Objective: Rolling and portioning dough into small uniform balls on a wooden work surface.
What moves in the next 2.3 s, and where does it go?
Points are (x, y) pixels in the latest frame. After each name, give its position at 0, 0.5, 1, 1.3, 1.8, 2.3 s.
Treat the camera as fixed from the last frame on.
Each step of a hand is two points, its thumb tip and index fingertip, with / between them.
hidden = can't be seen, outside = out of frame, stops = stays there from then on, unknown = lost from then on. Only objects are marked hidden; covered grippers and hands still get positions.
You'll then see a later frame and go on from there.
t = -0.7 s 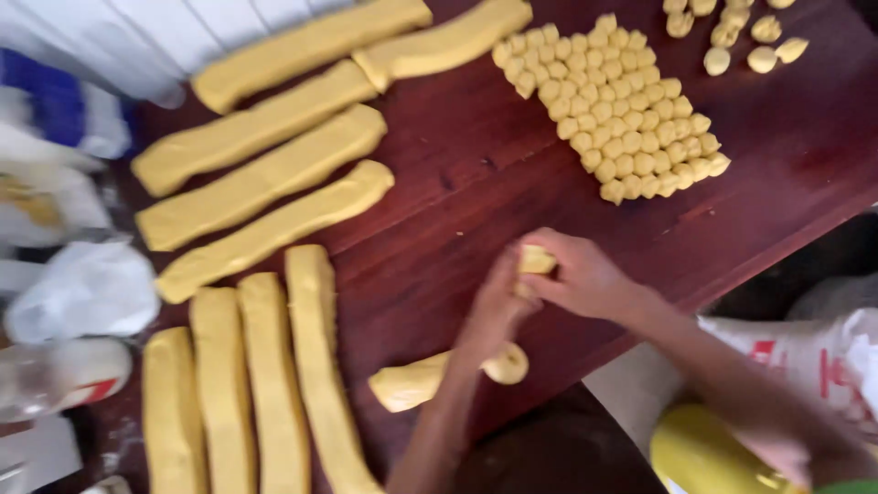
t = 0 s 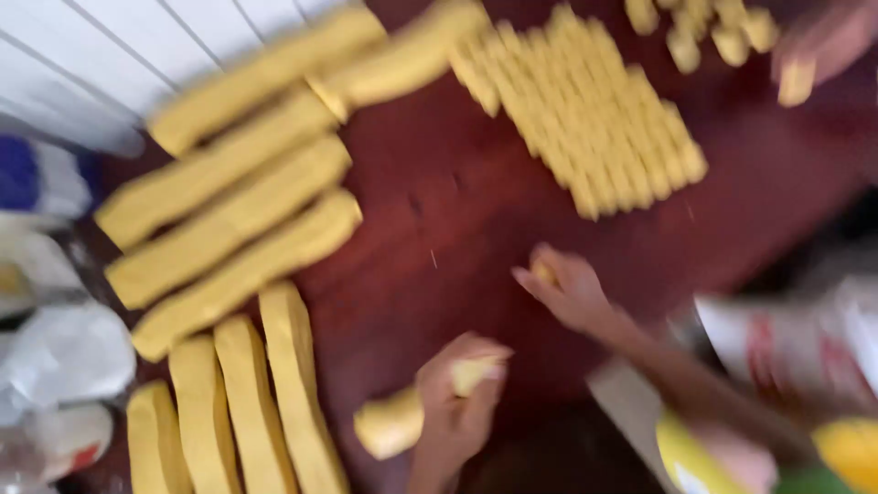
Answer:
short yellow dough rope: (418, 408) (458, 329) (459, 377) (414, 412) (452, 317) (453, 310)
small yellow dough ball: hidden hidden hidden (518, 340) (512, 143) hidden
left hand: (496, 368)/(504, 354) (422, 307)/(423, 299) (480, 310)/(457, 251) (517, 363)/(522, 363) (408, 285)/(417, 281) (449, 254)/(421, 224)
right hand: (520, 271)/(531, 257) (481, 124)/(503, 74) (466, 318)/(459, 280) (486, 350)/(498, 328) (512, 160)/(510, 136) (469, 254)/(469, 204)

